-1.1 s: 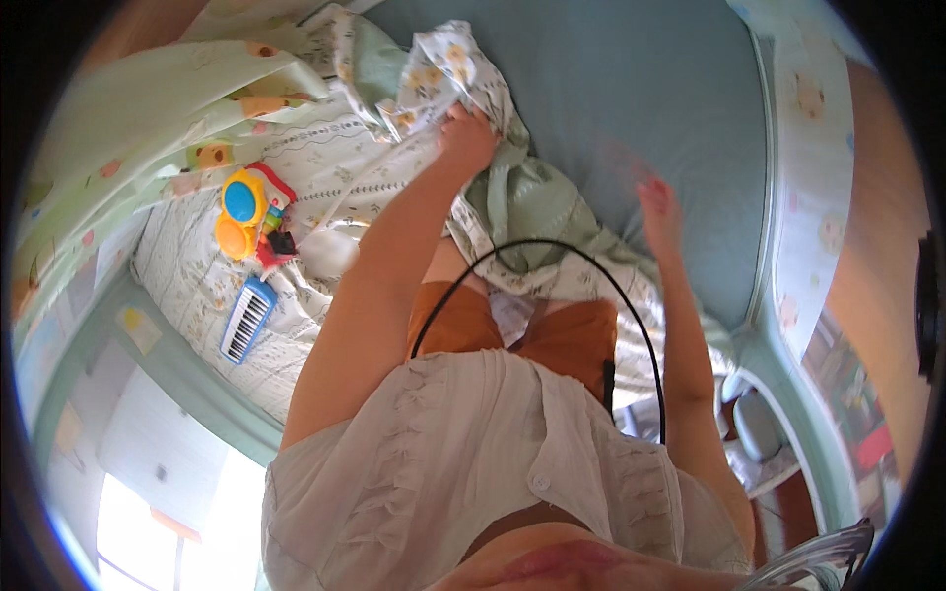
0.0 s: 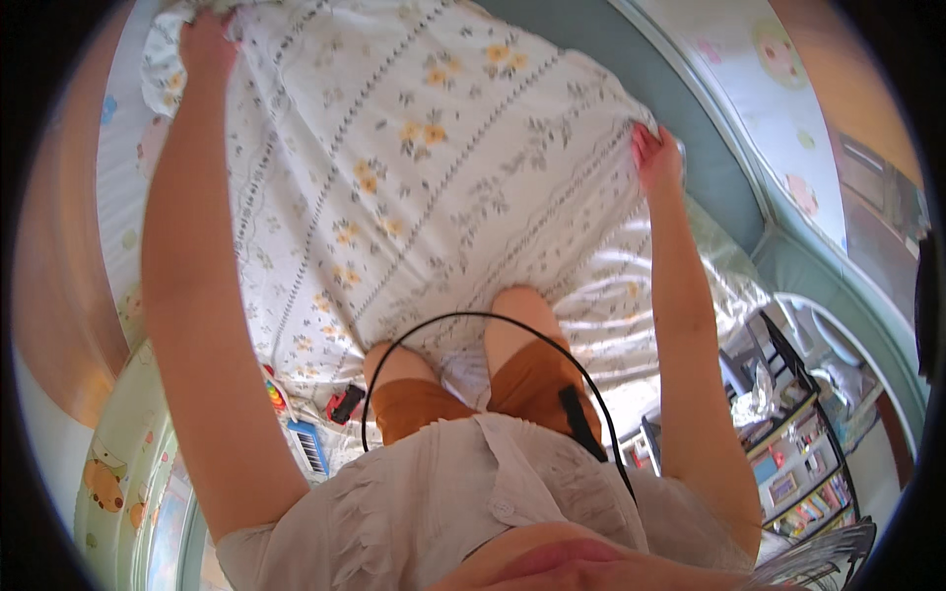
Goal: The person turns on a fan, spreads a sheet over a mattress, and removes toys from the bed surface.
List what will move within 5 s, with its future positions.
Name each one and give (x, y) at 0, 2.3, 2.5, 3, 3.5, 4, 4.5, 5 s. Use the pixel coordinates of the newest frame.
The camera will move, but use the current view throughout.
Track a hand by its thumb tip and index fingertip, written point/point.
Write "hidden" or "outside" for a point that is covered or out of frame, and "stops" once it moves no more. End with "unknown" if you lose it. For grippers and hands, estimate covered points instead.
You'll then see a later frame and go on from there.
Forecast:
white floral bed sheet: (436, 199) (468, 124) (460, 114) (442, 86) (447, 136) (496, 171) (527, 156) (563, 157)
right hand: (660, 129)/(645, 125) (639, 76)/(627, 98) (633, 70)/(620, 98) (650, 81)/(638, 109) (641, 82)/(630, 110) (663, 107)/(642, 119) (708, 116)/(699, 109) (714, 171)/(732, 156)

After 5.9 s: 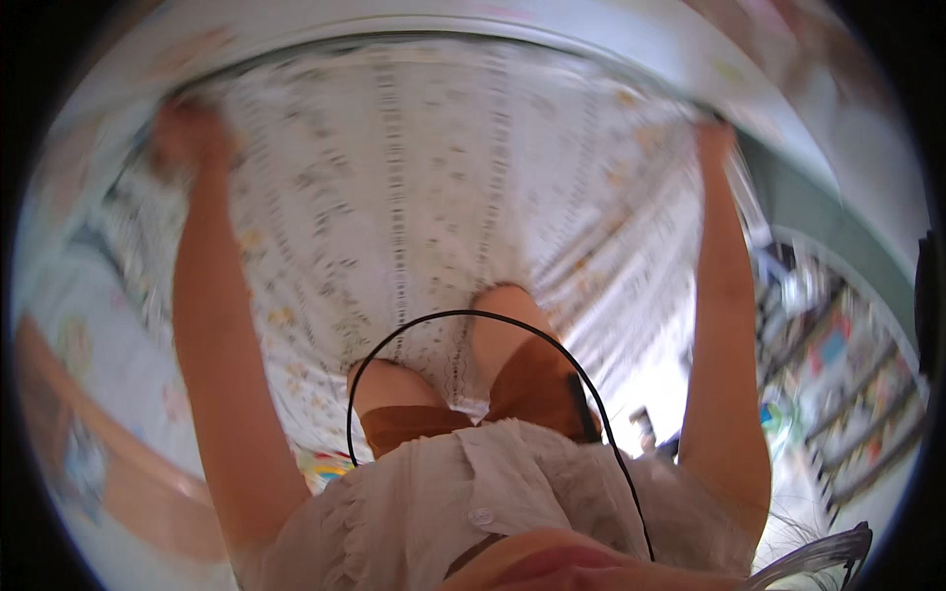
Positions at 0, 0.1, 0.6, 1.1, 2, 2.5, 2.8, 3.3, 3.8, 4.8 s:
white floral bed sheet: (436, 214) (413, 213) (294, 336) (271, 355) (274, 391) (251, 388) (273, 367) (263, 358) (245, 359) (211, 320)
left hand: (199, 101)/(187, 110) (193, 89)/(186, 95) (205, 302)/(193, 297) (232, 405)/(214, 402) (224, 413)/(224, 415) (198, 386)/(198, 386) (216, 379)/(214, 377) (200, 373)/(207, 368) (172, 349)/(173, 342) (152, 310)/(156, 303)
right hand: (697, 119)/(707, 119) (689, 121)/(705, 121) (255, 240)/(223, 226) (161, 256)/(147, 238) (150, 272)/(137, 253) (66, 251)/(61, 237) (154, 327)/(143, 335) (152, 333)/(146, 294) (153, 327)/(143, 336) (67, 167)/(61, 157)

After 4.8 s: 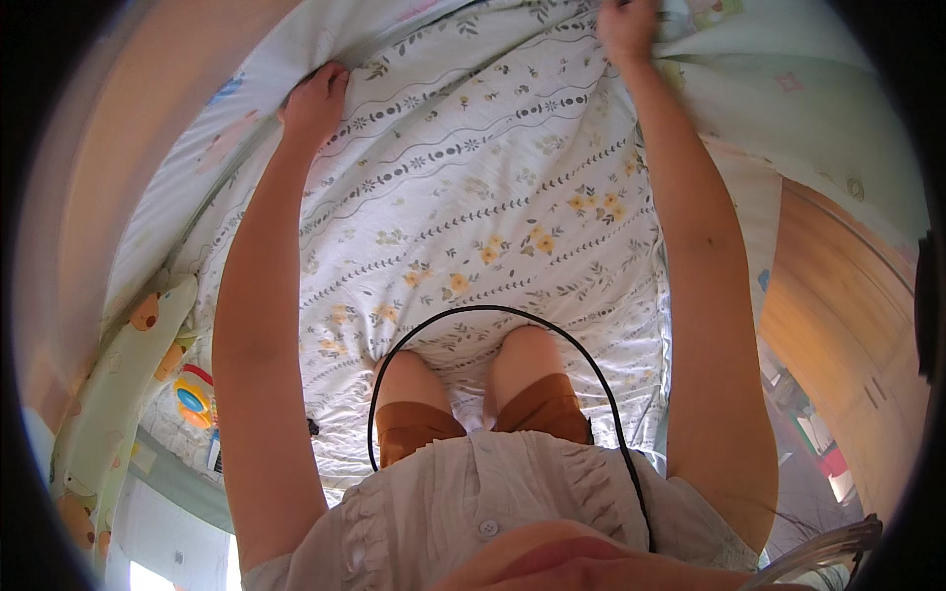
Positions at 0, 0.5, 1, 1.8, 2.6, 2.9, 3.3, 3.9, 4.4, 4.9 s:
white floral bed sheet: (466, 222) (465, 214) (470, 221) (453, 224) (465, 215) (466, 218) (465, 218) (448, 217) (462, 239) (508, 264)
left hand: (343, 76)/(341, 74) (357, 88)/(338, 80) (362, 99)/(337, 81) (359, 92)/(327, 94) (365, 92)/(348, 97) (366, 88)/(343, 89) (367, 88)/(349, 73) (350, 93)/(343, 91) (335, 84)/(326, 81) (453, 143)/(461, 94)
right hand: outside (547, 4)/(561, 1) (512, 19)/(524, 4) (472, 43)/(483, 10) (509, 16)/outside (518, 21)/outside (518, 21)/outside (421, 56)/(453, 22) (585, 105)/(601, 86) (666, 194)/(666, 201)

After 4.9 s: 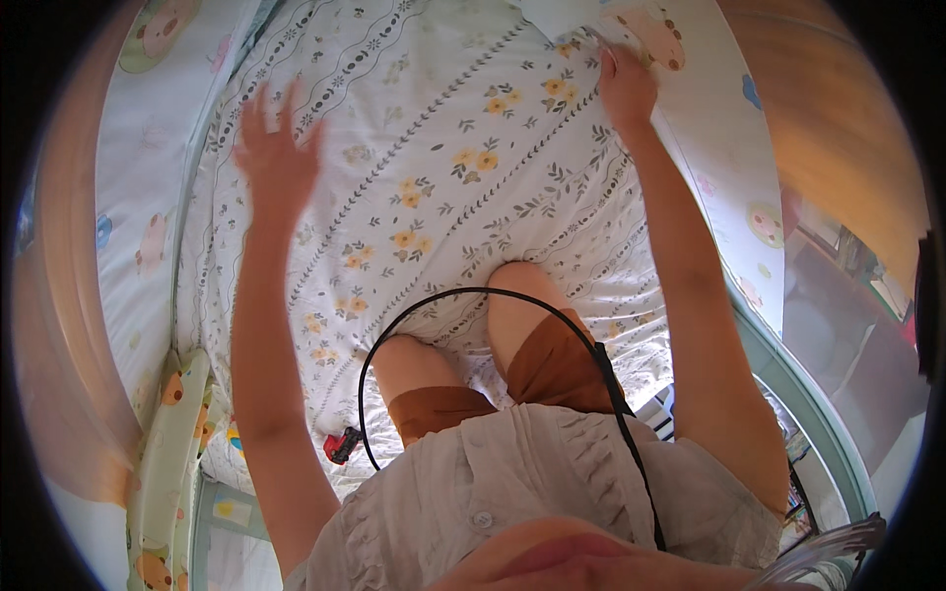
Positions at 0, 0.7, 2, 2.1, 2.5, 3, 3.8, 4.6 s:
white floral bed sheet: (443, 207) (456, 197) (543, 252) (561, 260) (645, 306) (675, 332) (629, 324) (634, 346)
left hand: (321, 123)/(295, 81) (343, 61)/(335, 62) (365, 51)/(342, 37) (485, 160)/(487, 120) (494, 181)/(496, 132) (491, 167)/(497, 118) (578, 190)/(591, 171) (644, 260)/(648, 238)
right hand: (603, 56)/(610, 65) (597, 33)/(596, 34) (646, 145)/(652, 144) (647, 143)/(651, 142) (697, 265)/(712, 250) (740, 304)/(744, 301) (675, 365)/(686, 367) (687, 327)/(690, 329)

